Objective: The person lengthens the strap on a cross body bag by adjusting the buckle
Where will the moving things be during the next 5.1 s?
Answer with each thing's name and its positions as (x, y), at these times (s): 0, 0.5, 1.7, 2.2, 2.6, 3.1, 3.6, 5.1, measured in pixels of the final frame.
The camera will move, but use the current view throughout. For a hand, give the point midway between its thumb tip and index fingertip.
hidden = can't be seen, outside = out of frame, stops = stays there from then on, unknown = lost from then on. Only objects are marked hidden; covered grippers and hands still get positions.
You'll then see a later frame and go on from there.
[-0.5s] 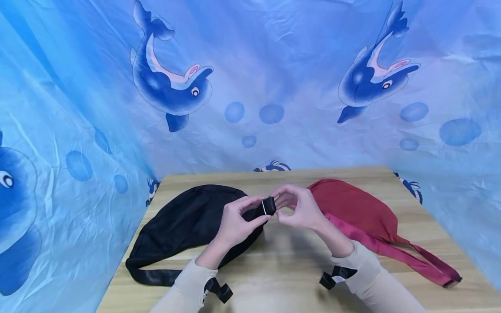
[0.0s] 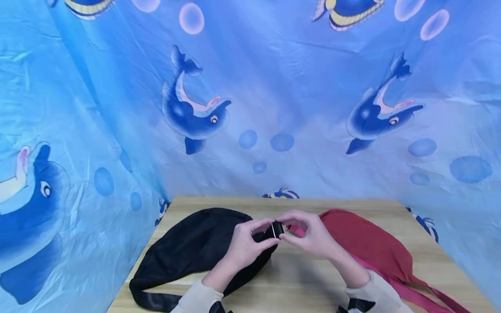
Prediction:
left hand: (276, 232) (272, 233) (272, 230) (269, 229) (266, 224) (262, 223) (260, 221) (258, 214)
right hand: (275, 230) (270, 230) (272, 215) (269, 217) (274, 213) (259, 235) (264, 233) (265, 228)

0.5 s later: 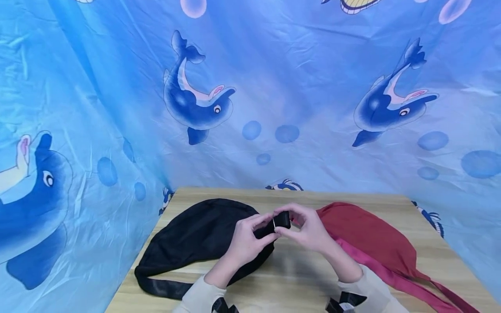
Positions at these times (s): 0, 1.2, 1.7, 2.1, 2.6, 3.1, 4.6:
left hand: (275, 226) (275, 224) (272, 223) (269, 217) (266, 217) (264, 215) (261, 207)
right hand: (273, 224) (276, 209) (272, 211) (278, 207) (262, 228) (267, 226) (268, 221)

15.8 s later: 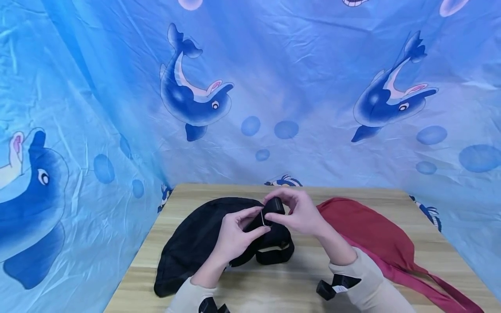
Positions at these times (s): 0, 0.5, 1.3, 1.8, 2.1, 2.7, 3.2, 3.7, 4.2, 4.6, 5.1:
left hand: (263, 220) (262, 220) (256, 209) (253, 208) (250, 207) (254, 207) (255, 208) (252, 207) (256, 218) stops
right hand: (262, 209) (263, 204) (255, 224) (255, 227) (255, 228) (254, 226) (253, 226) (259, 217) (258, 217) (250, 211) (252, 204)

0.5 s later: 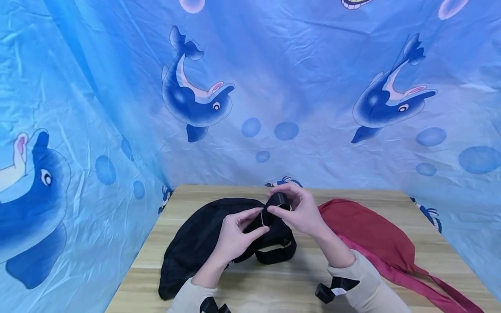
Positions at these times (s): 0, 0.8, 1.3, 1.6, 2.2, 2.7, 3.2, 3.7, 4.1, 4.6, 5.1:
left hand: (262, 220) (257, 209) (254, 208) (251, 207) (255, 207) (256, 208) (253, 207) (257, 218) (252, 216) stops
right hand: (264, 204) (256, 224) (255, 227) (255, 228) (255, 226) (254, 226) (259, 217) (259, 217) (250, 210) (252, 204) (256, 193)

